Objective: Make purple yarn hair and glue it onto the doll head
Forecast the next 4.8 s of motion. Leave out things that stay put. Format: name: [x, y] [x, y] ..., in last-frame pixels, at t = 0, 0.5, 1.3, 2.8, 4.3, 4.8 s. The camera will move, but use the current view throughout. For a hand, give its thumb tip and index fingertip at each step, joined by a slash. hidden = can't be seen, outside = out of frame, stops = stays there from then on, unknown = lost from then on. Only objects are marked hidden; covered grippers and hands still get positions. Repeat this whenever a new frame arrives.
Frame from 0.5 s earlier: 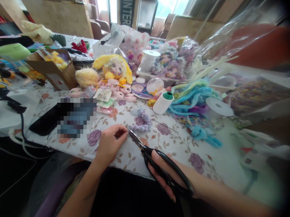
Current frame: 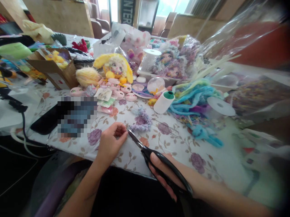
large black scissors: [156, 161] [156, 161] [157, 160] [157, 158] [152, 158] [167, 164]
left hand: [127, 131]/[126, 130] [126, 131]/[126, 130] [125, 131]/[126, 132] [124, 130]/[122, 131] [123, 131]/[121, 133] [114, 119]/[116, 119]
right hand: [145, 153]/[154, 175] [145, 152]/[154, 174] [143, 151]/[157, 173] [147, 146]/[154, 169] [137, 147]/[150, 164] [161, 154]/[175, 179]

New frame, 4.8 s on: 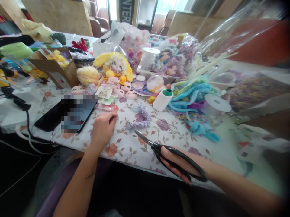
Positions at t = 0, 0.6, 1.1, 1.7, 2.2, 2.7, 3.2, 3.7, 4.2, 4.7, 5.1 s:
large black scissors: [165, 155] [166, 156] [161, 155] [158, 153] [159, 152] [157, 152] [157, 153] [157, 154] [159, 152] [166, 159] [162, 156]
left hand: [115, 116]/[117, 116] [131, 133]/[130, 132] [128, 132]/[129, 134] [127, 133]/[127, 132] [127, 131]/[128, 134] [127, 131]/[129, 135] [127, 132]/[128, 136] [126, 133]/[127, 136] [123, 133]/[123, 137] [115, 113]/[116, 114] [127, 133]/[126, 133]
right hand: [160, 147]/[174, 170] [156, 148]/[165, 169] [151, 147]/[160, 169] [146, 149]/[166, 166] [147, 148]/[165, 166] [144, 150]/[167, 167] [144, 148]/[165, 167] [145, 144]/[163, 165] [147, 140]/[163, 164] [157, 150]/[168, 172] [152, 147]/[164, 168]

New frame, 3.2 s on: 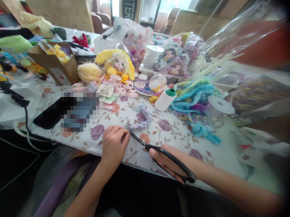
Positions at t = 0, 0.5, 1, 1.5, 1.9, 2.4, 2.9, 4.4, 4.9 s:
large black scissors: [158, 154] [158, 155] [161, 153] [168, 161] [163, 157] [161, 155] [160, 154] [187, 139] [187, 139]
left hand: [128, 132]/[129, 136] [127, 132]/[128, 136] [124, 133]/[124, 136] [116, 112]/[117, 113] [128, 133]/[127, 132] [128, 133]/[129, 135] [128, 133]/[127, 136] [89, 62]/[90, 62] [53, 35]/[44, 39]
right hand: [146, 149]/[166, 168] [147, 145]/[164, 167] [149, 141]/[164, 165] [160, 151]/[169, 173] [154, 148]/[166, 169] [148, 146]/[164, 167] [144, 147]/[167, 166] [200, 135]/[181, 154] unknown

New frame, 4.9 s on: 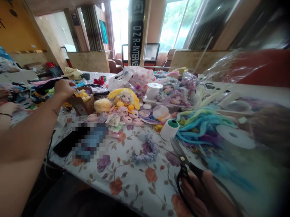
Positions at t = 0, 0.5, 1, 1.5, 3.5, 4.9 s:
fluffy purple yarn piece: [148, 151] [148, 151] [145, 153] [147, 141] [146, 139] [145, 138]
large black scissors: [197, 181] [197, 182] [199, 183] [197, 183] hidden [158, 174]
left hand: [82, 86]/[76, 89] [133, 124]/[132, 125] [146, 144]/[152, 146] [139, 142]/[136, 135] [136, 151]/[134, 146] [130, 149]/[132, 150]

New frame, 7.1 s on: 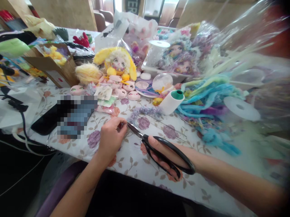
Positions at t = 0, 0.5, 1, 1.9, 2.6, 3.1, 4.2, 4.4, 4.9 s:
left hand: [125, 124]/[128, 124] [124, 123]/[126, 120] [124, 124]/[127, 121] [123, 124]/[126, 122] [123, 125]/[124, 123] [123, 125]/[122, 122] [119, 127]/[121, 129] [118, 128]/[122, 130] [117, 129]/[120, 130]
right hand: [140, 137]/[145, 153] [142, 135]/[146, 155] [141, 135]/[145, 154] [140, 136]/[146, 155] [141, 139]/[148, 154] [140, 135]/[146, 154] [136, 144]/[153, 159] [134, 150]/[150, 157] [139, 138]/[149, 157]

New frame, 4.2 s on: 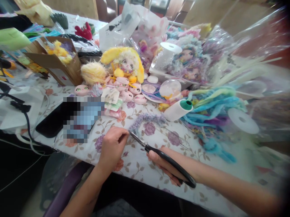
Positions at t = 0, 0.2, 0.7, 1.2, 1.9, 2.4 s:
large black scissors: [159, 157] [158, 157] [161, 156] [167, 166] [159, 162] [157, 162]
left hand: [126, 134]/[129, 136] [126, 134]/[130, 136] [124, 135]/[128, 137] [131, 136]/[129, 130] [128, 134]/[129, 135] [129, 135]/[129, 134]
right hand: [145, 153]/[160, 167] [142, 158]/[156, 164] [148, 147]/[155, 164] [154, 155]/[163, 176] [145, 151]/[156, 173] [142, 152]/[160, 175]

